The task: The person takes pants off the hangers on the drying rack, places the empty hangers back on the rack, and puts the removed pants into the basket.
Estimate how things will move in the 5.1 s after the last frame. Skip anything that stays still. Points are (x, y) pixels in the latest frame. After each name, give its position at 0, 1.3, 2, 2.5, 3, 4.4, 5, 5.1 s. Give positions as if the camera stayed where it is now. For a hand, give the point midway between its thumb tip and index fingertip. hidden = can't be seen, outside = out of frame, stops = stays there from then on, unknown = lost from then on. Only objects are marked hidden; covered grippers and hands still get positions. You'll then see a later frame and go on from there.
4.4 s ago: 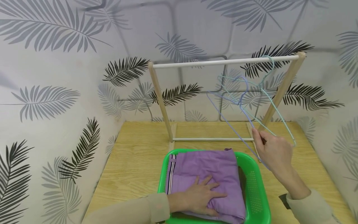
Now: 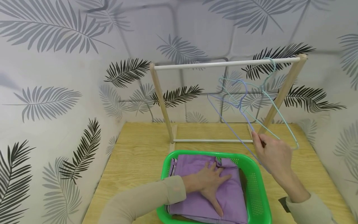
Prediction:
blue wire hanger: (238, 123) (239, 122) (239, 121) (238, 120) (237, 119) (228, 112) (221, 105) (221, 104)
left hand: (224, 188) (223, 185) (203, 153) (179, 127) (166, 115) (166, 112) stops
right hand: (253, 141) (254, 140) (254, 140) (254, 139) (252, 138) (244, 132) (240, 124) (240, 123)

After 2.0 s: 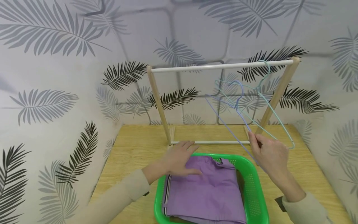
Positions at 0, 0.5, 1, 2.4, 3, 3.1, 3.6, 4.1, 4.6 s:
blue wire hanger: (235, 123) (234, 122) (234, 121) (224, 114) (218, 107) (217, 106) (213, 101) (211, 100) (209, 101)
left hand: (200, 155) (176, 129) (164, 118) (164, 114) stops
right hand: (250, 141) (250, 140) (248, 139) (240, 134) (236, 125) (236, 124) (234, 119) (232, 116) (228, 116)

